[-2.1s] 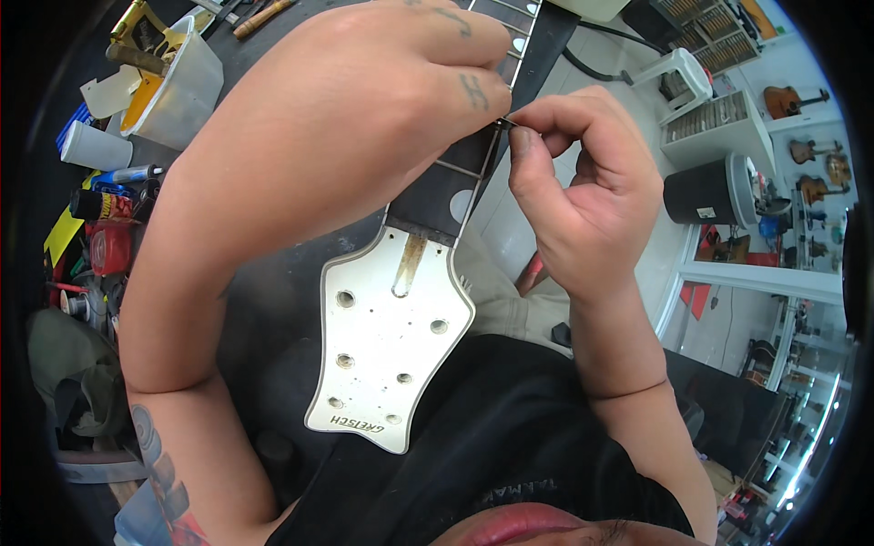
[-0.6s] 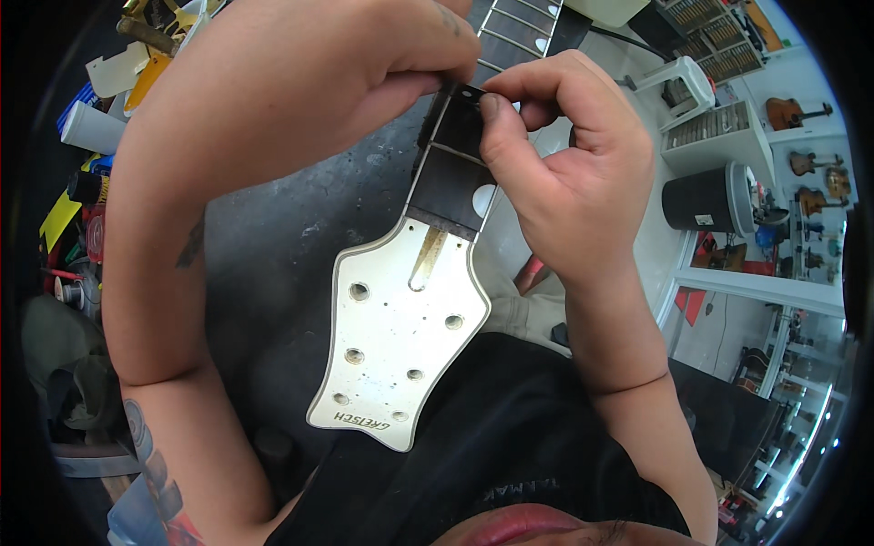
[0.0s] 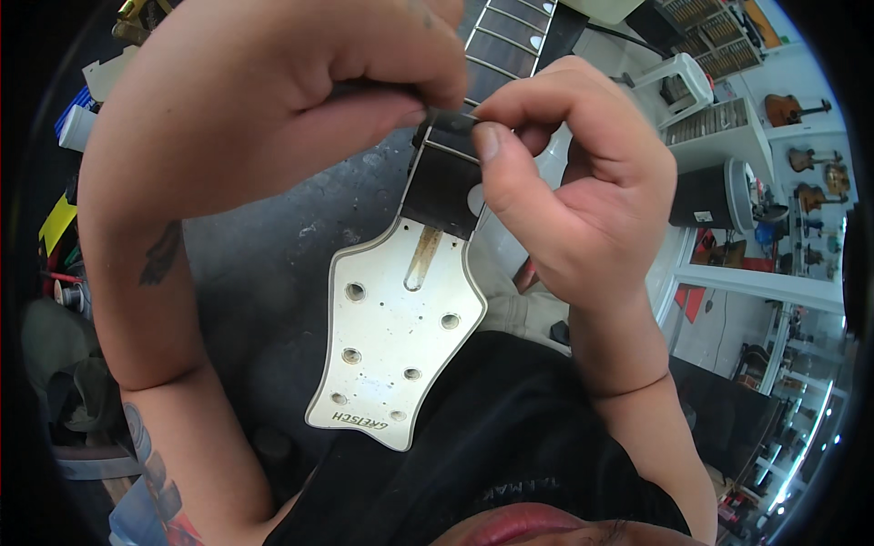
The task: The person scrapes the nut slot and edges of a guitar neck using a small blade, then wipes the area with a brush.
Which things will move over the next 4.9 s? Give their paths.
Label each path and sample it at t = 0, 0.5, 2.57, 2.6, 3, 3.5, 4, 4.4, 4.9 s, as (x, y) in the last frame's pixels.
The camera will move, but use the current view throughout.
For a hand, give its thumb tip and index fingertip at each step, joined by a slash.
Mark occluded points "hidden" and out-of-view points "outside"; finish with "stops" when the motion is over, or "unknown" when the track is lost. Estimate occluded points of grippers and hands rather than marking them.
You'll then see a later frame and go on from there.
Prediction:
small flat metal blade: (452, 121) (451, 127) (462, 132) (463, 127) (483, 138) (482, 138) (491, 136) (490, 142) (484, 144)
left hand: (397, 110)/(438, 85) (406, 111)/(442, 90) (433, 140)/(466, 126) (434, 141)/(467, 127) (444, 141)/(477, 126) (459, 133)/(491, 116) (449, 126)/(495, 106) (456, 133)/(494, 118) (456, 131)/(488, 116)
right hand: (501, 137)/(497, 120) (491, 147)/(500, 139) (503, 146)/(512, 138) (505, 141)/(513, 133) (517, 153)/(522, 146) (517, 160)/(522, 152) (525, 153)/(535, 148) (514, 160)/(525, 162) (518, 159)/(529, 156)

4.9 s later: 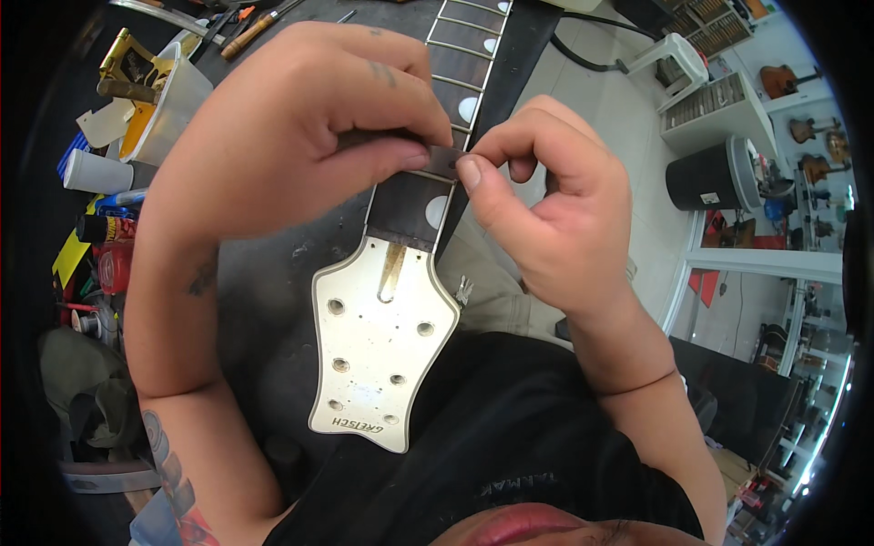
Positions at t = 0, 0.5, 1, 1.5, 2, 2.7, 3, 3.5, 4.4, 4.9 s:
small flat metal blade: (438, 158) (344, 76) (262, 18) (340, 17) (347, 41) (334, 40) (336, 40) (332, 49) (352, 38) (356, 87)
right hand: (476, 167)/(486, 163) (582, 150)/(587, 142) (608, 255)/(602, 259) (610, 252)/(602, 254) (608, 247)/(600, 249) (610, 253)/(600, 253) (610, 253)/(599, 252) (610, 249)/(599, 248) (599, 219)/(604, 214) (598, 218)/(602, 216)

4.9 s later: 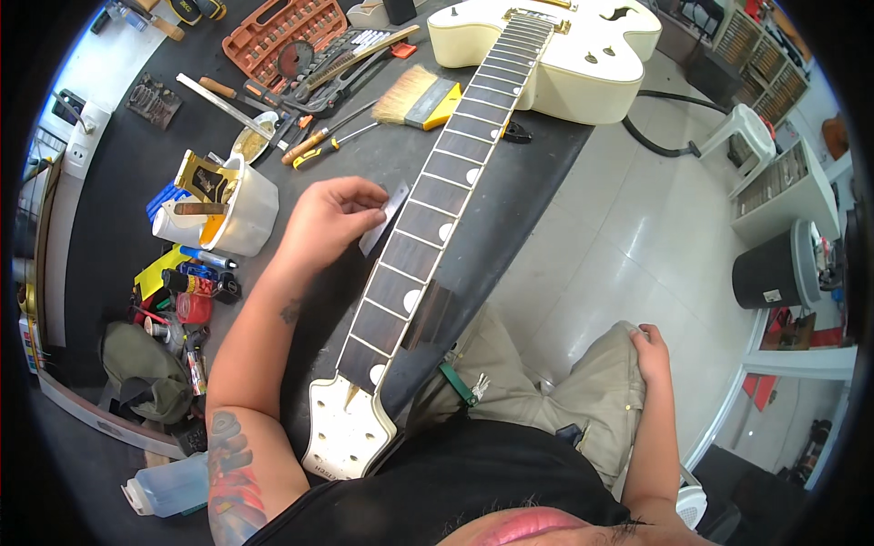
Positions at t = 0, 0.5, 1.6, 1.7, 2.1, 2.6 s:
small flat metal blade: (384, 218) (354, 178) (340, 192) stops
white Gretsch guitar: (474, 126) (474, 126) (470, 123) (461, 153) (421, 183) (389, 161)
left hand: (384, 215)/(386, 199) (343, 184)/(348, 166) (460, 193)/(443, 109) (447, 244)/(431, 154) (410, 283)/(396, 183) (375, 279)/(354, 187)
right hand: (635, 332)/(643, 327) (632, 330)/(638, 326) (643, 323)/(640, 323) (650, 323)/(650, 323) (568, 338)/(572, 328) (558, 315)/(563, 313)

